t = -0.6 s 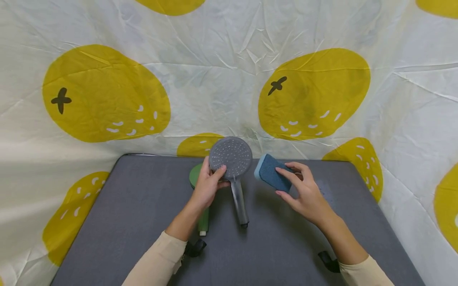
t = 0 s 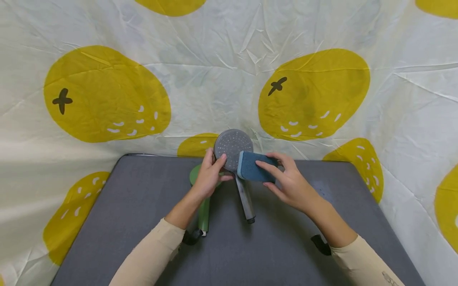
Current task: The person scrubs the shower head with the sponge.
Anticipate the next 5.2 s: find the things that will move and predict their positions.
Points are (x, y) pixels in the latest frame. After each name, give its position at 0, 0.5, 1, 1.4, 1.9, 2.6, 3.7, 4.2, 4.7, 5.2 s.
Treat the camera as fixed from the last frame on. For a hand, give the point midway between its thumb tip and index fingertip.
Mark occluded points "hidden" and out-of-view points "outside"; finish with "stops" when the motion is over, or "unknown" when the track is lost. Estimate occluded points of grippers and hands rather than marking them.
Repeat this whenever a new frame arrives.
gray metallic shower head: (235, 161) (232, 152) (230, 156) (228, 157) (226, 157) (226, 151) stops
blue sponge: (256, 167) (250, 162) (241, 186) (238, 194) (238, 185) (239, 180) (247, 169) (241, 202) (238, 196) (240, 178)
left hand: (229, 152) (230, 144) (227, 148) (227, 148) (224, 146) (219, 141) stops
right hand: (264, 174) (257, 170) (249, 193) (247, 199) (246, 191) (247, 188) (254, 177) (249, 208) (246, 202) (248, 186)

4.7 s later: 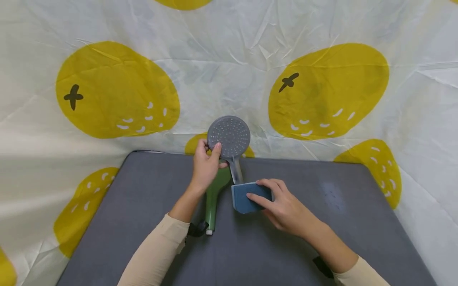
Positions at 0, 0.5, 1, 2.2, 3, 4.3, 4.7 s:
blue sponge: (250, 197) (252, 178) (254, 206) (272, 191) (249, 199) (259, 201) (255, 181)
left hand: (222, 143) (226, 142) (225, 141) (215, 138) (218, 137) (213, 134) (219, 136)
right hand: (259, 203) (260, 187) (263, 213) (282, 195) (262, 205) (268, 204) (266, 187)

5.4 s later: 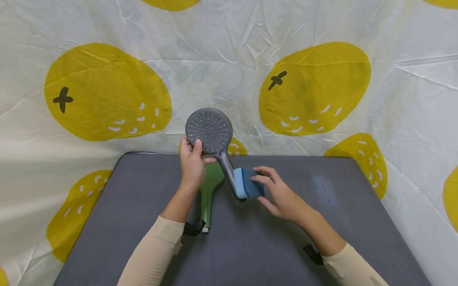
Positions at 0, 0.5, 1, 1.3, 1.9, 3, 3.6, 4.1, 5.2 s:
gray metallic shower head: (215, 145) (214, 147) (211, 147) (210, 146) (213, 143) (207, 138) (206, 135) (210, 140) (223, 140)
blue sponge: (248, 183) (259, 187) (260, 183) (259, 181) (259, 182) (256, 176) (257, 174) (258, 169) (240, 154)
left hand: (202, 135) (199, 137) (197, 134) (196, 133) (208, 136) (214, 130) (217, 136) (212, 137) (226, 146)
right hand: (259, 189) (269, 193) (271, 188) (270, 186) (269, 187) (266, 181) (266, 179) (269, 174) (249, 158)

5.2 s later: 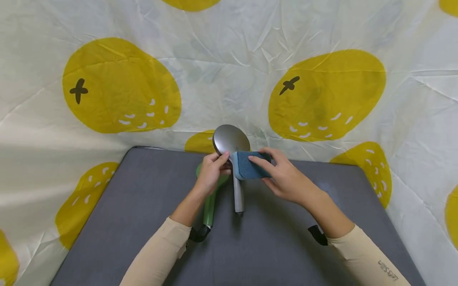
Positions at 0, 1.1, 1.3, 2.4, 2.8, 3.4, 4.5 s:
blue sponge: (251, 165) (246, 208) (245, 194) (247, 206) (250, 191) (254, 164) (247, 176)
right hand: (260, 169) (256, 208) (255, 196) (257, 209) (259, 194) (263, 170) (256, 181)

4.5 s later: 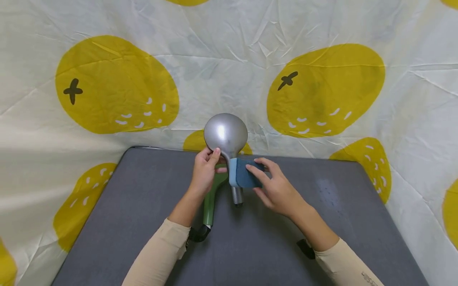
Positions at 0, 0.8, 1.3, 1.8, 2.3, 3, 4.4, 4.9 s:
gray metallic shower head: (229, 149) (223, 144) (224, 147) (222, 148) (221, 147) (221, 143) (223, 146) (229, 151)
blue sponge: (246, 173) (247, 189) (249, 182) (240, 193) (236, 200) (252, 191) (258, 198) (273, 187)
left hand: (226, 150) (220, 145) (221, 144) (220, 144) (220, 143) (217, 139) (218, 145) (226, 149)
right hand: (255, 178) (255, 192) (257, 189) (249, 200) (244, 204) (262, 194) (268, 201) (282, 192)

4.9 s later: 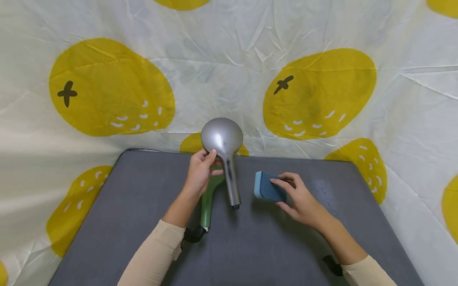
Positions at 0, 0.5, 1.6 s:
gray metallic shower head: (225, 152) (234, 160) (254, 178)
blue sponge: (270, 187) (283, 177) (295, 178)
left hand: (222, 150) (233, 160) (253, 177)
right hand: (279, 192) (291, 183) (303, 184)

